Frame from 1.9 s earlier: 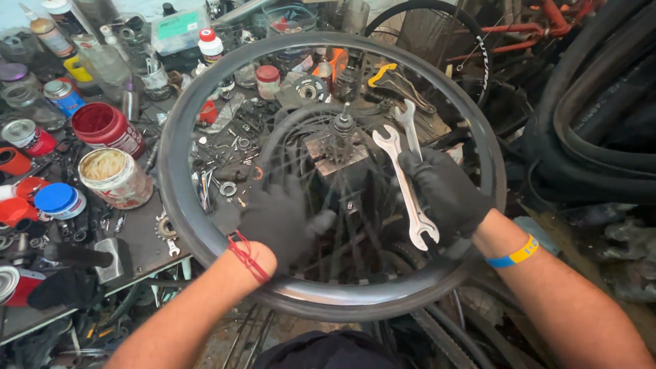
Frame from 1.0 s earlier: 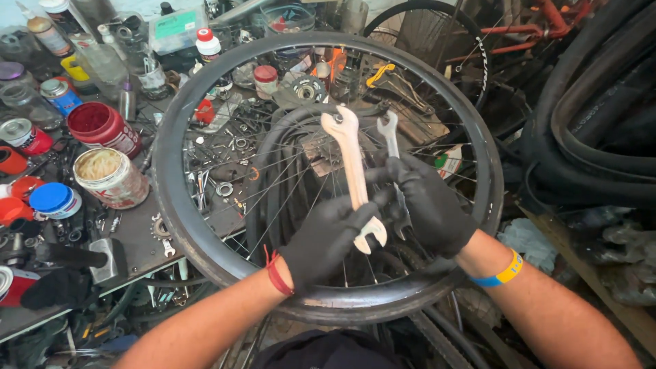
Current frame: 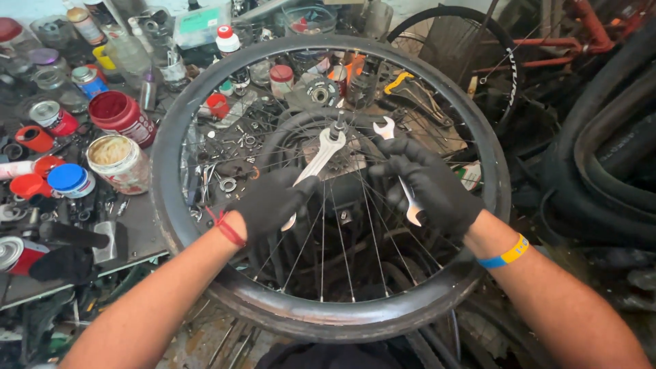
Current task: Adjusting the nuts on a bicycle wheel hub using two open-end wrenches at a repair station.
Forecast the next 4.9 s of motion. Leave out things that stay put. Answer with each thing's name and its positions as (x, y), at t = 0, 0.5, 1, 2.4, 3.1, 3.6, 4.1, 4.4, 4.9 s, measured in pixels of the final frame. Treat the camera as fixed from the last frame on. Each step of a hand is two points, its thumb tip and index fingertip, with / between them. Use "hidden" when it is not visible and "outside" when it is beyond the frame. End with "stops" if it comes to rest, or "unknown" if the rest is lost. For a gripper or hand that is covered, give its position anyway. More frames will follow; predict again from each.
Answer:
large silver open-end wrench: (310, 174) (304, 159) (332, 171) (341, 175) (352, 171) (351, 171) (353, 170) (362, 168) (373, 156)
smaller silver open-end wrench: (400, 174) (405, 175) (386, 187) (337, 163) (295, 195) (296, 209) (292, 210) (289, 210) (290, 215)
left hand: (313, 178)/(303, 193) (316, 160)/(298, 165) (345, 159)/(328, 160) (347, 132)/(362, 151) (312, 170)/(314, 185) (316, 186)/(316, 205) (308, 188)/(309, 208) stops
right hand: (386, 161)/(380, 150) (390, 166)/(383, 157) (371, 178)/(359, 172) (334, 222)/(334, 187) (341, 184)/(357, 163) (339, 183)/(356, 162) (340, 184)/(355, 166) (354, 184)/(365, 165) (372, 176)/(383, 165)

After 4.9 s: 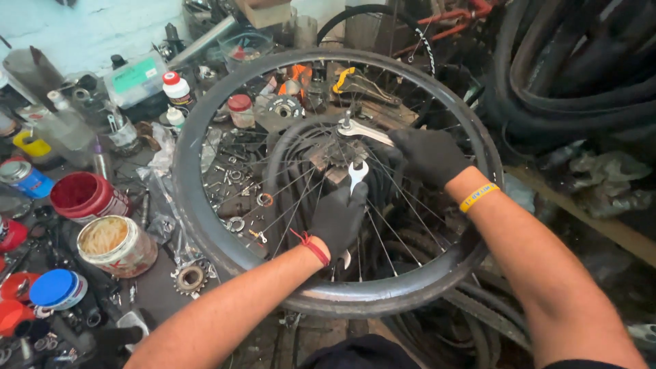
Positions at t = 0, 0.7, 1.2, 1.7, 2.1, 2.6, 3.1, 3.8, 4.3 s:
large silver open-end wrench: (387, 139) (388, 121) (384, 117) (384, 124) (414, 110) (399, 177) (412, 129) (418, 127) (409, 131)
smaller silver open-end wrench: (351, 213) (350, 212) (352, 214) (341, 208) (331, 188) (307, 176) (302, 178) (308, 188) (308, 189)
left hand: (365, 184)/(359, 205) (365, 187)/(359, 213) (370, 189)/(359, 216) (361, 191)/(350, 209) (347, 178)/(336, 188) (321, 158)/(317, 168) (322, 160)/(312, 170) (338, 168)/(323, 157) (334, 172)/(320, 166)
right hand: (394, 156)/(397, 144) (396, 126)/(396, 106) (381, 122)/(383, 113) (389, 126)/(389, 119) (426, 129)/(425, 124) (409, 204)/(416, 187) (420, 151)/(424, 135) (426, 140)/(428, 131) (415, 140)/(416, 131)

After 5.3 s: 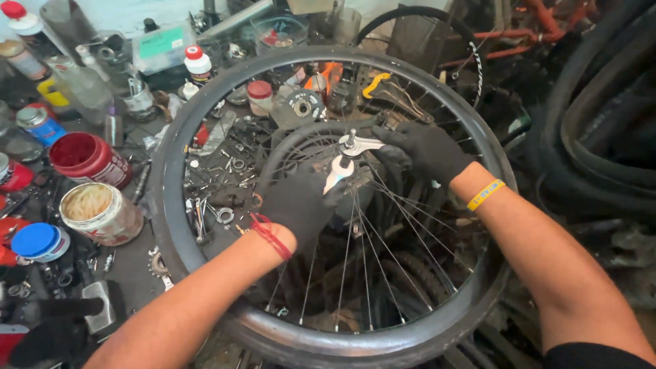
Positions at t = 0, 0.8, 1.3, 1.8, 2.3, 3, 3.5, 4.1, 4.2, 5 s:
large silver open-end wrench: (390, 147) (385, 140) (378, 127) (374, 122) (344, 114) (348, 114) (388, 89) (440, 225) (442, 230) (431, 178)
smaller silver open-end wrench: (315, 203) (311, 215) (312, 215) (314, 216) (321, 216) (308, 210) (302, 213) (274, 190) (287, 214) (321, 265)
left hand: (343, 192)/(326, 186) (331, 200)/(318, 209) (329, 200)/(320, 214) (310, 208)/(320, 209) (319, 211)/(327, 213) (310, 200)/(319, 205) (316, 200)/(308, 207) (296, 179)/(285, 181) (305, 201)/(296, 196) (361, 250)/(334, 259)
right hand: (390, 154)/(377, 129) (386, 140)/(393, 133) (382, 94)/(388, 103) (420, 46)/(395, 57) (331, 17)/(318, 46) (341, 88)/(339, 81) (383, 42)/(378, 25) (412, 182)/(402, 165) (418, 188)/(406, 169) (438, 131)/(454, 128)

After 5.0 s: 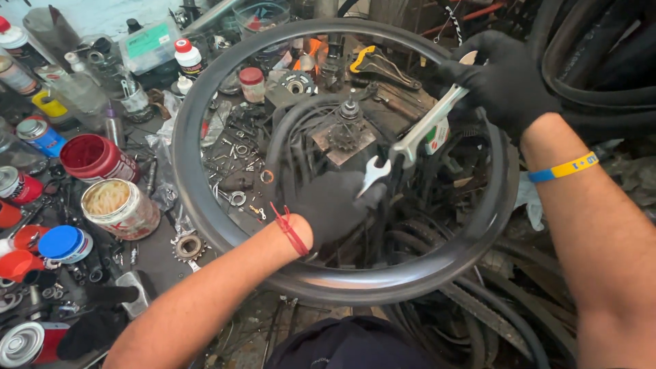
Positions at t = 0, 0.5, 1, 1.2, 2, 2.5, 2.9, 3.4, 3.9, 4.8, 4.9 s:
black spoked bicycle wheel with tire: (344, 160) (345, 159) (342, 156) (345, 159) (345, 159) (345, 159) (345, 159) (345, 159) (345, 159) (357, 153) (359, 158)
large silver open-end wrench: (436, 115) (430, 106) (392, 140) (385, 144) (384, 136) (369, 143) (393, 121) (386, 96) (380, 100) (360, 147) (357, 148)
smaller silver open-end wrench: (346, 209) (331, 208) (317, 213) (308, 213) (305, 217) (313, 211) (308, 213) (312, 203) (327, 147) (330, 161) (331, 176)
left hand: (382, 188)/(357, 204) (366, 188)/(339, 203) (354, 200)/(332, 208) (349, 200)/(323, 207) (337, 207)/(319, 210) (344, 198)/(325, 206) (338, 203)/(319, 207) (346, 189)/(328, 193) (349, 131)/(344, 130) (363, 139)/(349, 142) (368, 153)/(360, 164)
right hand: (437, 68)/(452, 63) (456, 116)/(452, 107) (405, 151)/(399, 145) (399, 157)/(392, 150) (377, 143)/(378, 122) (354, 150)/(360, 132) (395, 140)/(385, 116) (379, 109)/(374, 100) (373, 110)/(363, 109) (344, 128)/(348, 112) (341, 128)/(348, 115)

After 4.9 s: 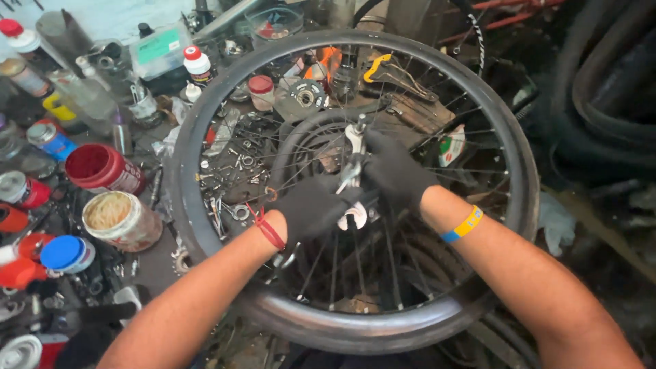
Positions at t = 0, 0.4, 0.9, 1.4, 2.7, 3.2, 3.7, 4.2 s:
black spoked bicycle wheel with tire: (355, 188) (335, 186) stops
large silver open-end wrench: (354, 176) (347, 178) (351, 178) (353, 175) (328, 174) (326, 174) (341, 179) (363, 178)
smaller silver open-end wrench: (323, 210) (333, 213) (295, 159) (302, 130) (301, 134) (307, 152) (313, 164) (315, 164)
left hand: (362, 190)/(355, 196) (362, 209)/(357, 203) (338, 151)/(326, 134) (334, 139)/(330, 124) (305, 143)/(299, 131) (309, 155)/(300, 162) (325, 167)/(318, 158) (326, 168)/(320, 156)
right hand: (337, 156)/(345, 141) (340, 211)/(343, 186) (329, 186)/(353, 174) (339, 183)/(357, 162) (322, 158)/(354, 146) (326, 148)/(351, 132) (327, 153)/(339, 137) (351, 151)/(357, 135)

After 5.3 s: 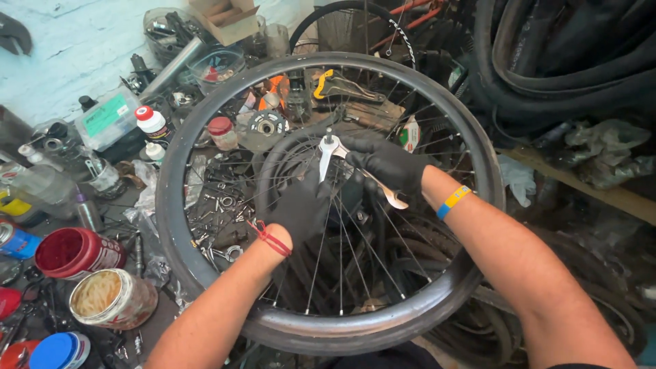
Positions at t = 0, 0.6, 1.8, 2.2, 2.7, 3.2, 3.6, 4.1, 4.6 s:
large silver open-end wrench: (368, 173) (367, 172) (374, 156) (369, 157) (368, 155) (372, 161) stops
smaller silver open-end wrench: (321, 181) (341, 182) (333, 182) (333, 179) (334, 183) (340, 180) (344, 178) (323, 183) (322, 183)
left hand: (330, 191)/(320, 179) (360, 182)/(342, 167) (351, 190)/(338, 166) (354, 188)/(335, 165) (349, 190)/(324, 158) (353, 175)/(344, 163) (348, 167)/(339, 156) (339, 184)/(322, 163) (332, 188)/(316, 177)
right hand: (345, 152)/(336, 139) (345, 147)/(337, 131) (357, 157)/(341, 134) (362, 166)/(357, 145) (355, 157)/(349, 138) (350, 163)/(342, 143) (352, 160)/(347, 144) (355, 156)/(345, 138) (368, 164)/(360, 139)

